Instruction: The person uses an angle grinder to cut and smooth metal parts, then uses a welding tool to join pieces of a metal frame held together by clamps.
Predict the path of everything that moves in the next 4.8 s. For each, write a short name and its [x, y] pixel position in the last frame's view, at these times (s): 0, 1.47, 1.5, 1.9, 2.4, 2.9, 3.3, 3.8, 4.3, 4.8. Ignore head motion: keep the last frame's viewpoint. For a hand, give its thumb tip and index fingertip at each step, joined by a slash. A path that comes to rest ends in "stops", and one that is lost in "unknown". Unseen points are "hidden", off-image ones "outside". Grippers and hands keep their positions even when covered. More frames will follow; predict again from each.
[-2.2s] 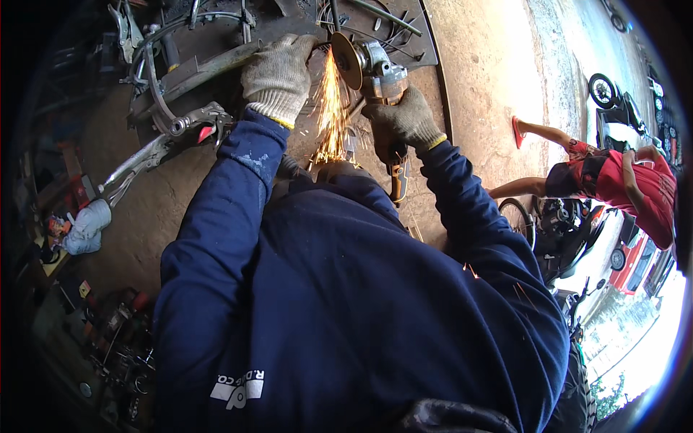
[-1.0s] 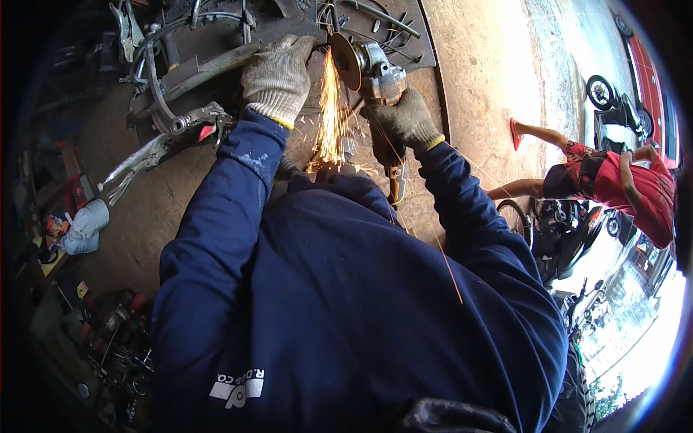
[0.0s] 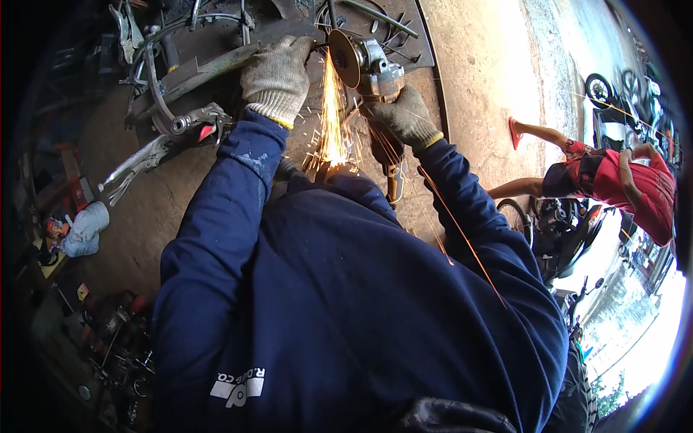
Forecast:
orange angle grinder: [382, 91] [381, 94] [382, 94] [385, 92] [379, 93] [389, 99] [388, 100] [388, 102] [389, 106] [394, 104]
thin curved metal rod: [321, 44] [321, 44] [321, 44] [321, 45] [322, 44] [323, 50] [328, 55] [329, 60] [332, 65] [297, 138]
left hand: [301, 55]/[309, 42] [301, 57]/[308, 42] [301, 56]/[308, 42] [303, 58]/[308, 46] [304, 57]/[309, 43] [310, 57]/[308, 50] [318, 59]/[314, 57] [319, 65]/[314, 62] [322, 75]/[321, 72] [335, 83]/[339, 84]
right hand: [360, 110]/[372, 91] [361, 113]/[372, 94] [361, 113]/[371, 95] [363, 111]/[374, 93] [359, 110]/[368, 95] [368, 118]/[383, 98] [367, 116]/[389, 91] [369, 117]/[397, 93] [372, 122]/[396, 99] [376, 120]/[400, 93]

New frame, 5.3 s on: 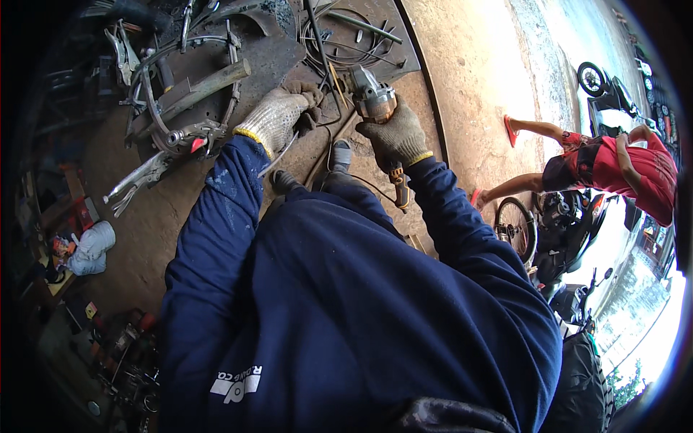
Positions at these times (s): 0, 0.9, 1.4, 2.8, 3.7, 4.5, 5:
orange angle grinder: [378, 110] [383, 114] [388, 114] [352, 118] [305, 122] hidden hidden
thin curved metal rod: [285, 149] [330, 90] [335, 88] hidden hidden hidden hidden
left hand: [310, 102]/[317, 97] [319, 101]/[324, 97] [326, 103]/[330, 103] [313, 165]/[322, 172] [289, 193]/[276, 180] [234, 251]/[235, 256] [210, 267]/[212, 269]
right hand: [361, 127]/[383, 102] [368, 132]/[386, 105] [370, 131]/[386, 103] [362, 91]/[341, 81] [277, 132]/[298, 127] [306, 98]/[323, 85] [302, 104]/[318, 91]

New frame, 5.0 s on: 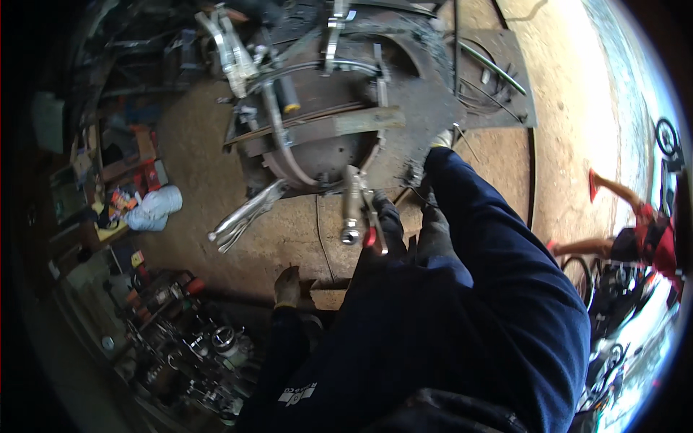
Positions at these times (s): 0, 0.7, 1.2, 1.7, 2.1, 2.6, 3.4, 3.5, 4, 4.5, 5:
thin curved metal rod: hidden hidden hidden hidden [166, 209] [249, 174] [308, 166] [320, 163] [315, 176] [325, 166] [315, 178]
left hand: [293, 269]/[294, 269] [296, 273]/[298, 272] [295, 268]/[297, 269] [242, 285]/[233, 287] [115, 211]/[122, 182] [199, 112]/[224, 94] [279, 151]/[305, 163] [290, 142]/[319, 157] [303, 151]/[324, 165] stops
right hand: [419, 131]/[435, 120] [414, 121]/[432, 107] [402, 125]/[427, 106] [410, 121]/[425, 109] [428, 192]/[433, 178] [293, 228]/[302, 209] [320, 189]/[330, 177] [325, 188]/[342, 174] [341, 210]/[359, 204] [329, 180]/[344, 174] [350, 211]/[366, 204]

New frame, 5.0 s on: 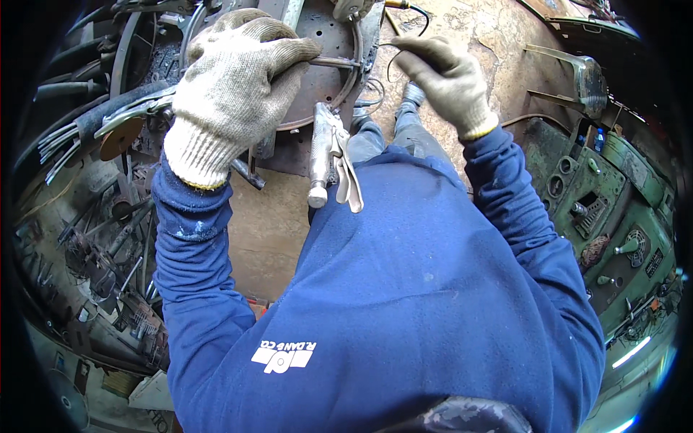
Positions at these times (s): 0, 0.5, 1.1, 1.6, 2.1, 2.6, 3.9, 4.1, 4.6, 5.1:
thin curved metal rod: [327, 62] [272, 59] [327, 61] [336, 63] [331, 62] [327, 62] [334, 62] [336, 61] [342, 63] hidden
left hand: [290, 67]/[307, 43] [248, 68]/[274, 14] [293, 71]/[309, 48] [300, 76]/[321, 48] [292, 70]/[317, 46] [293, 72]/[315, 48] [299, 66]/[317, 47] [304, 69]/[322, 51] [300, 75]/[326, 50] [322, 79]/[331, 54]
right hand: [396, 60]/[395, 42] [344, 73]/[347, 57] [349, 74]/[351, 60] [349, 73]/[349, 58] [382, 72]/[391, 39] [364, 79]/[365, 59] [364, 82]/[371, 46] [387, 81]/[394, 52] [360, 74]/[361, 58] [366, 75]/[366, 61]

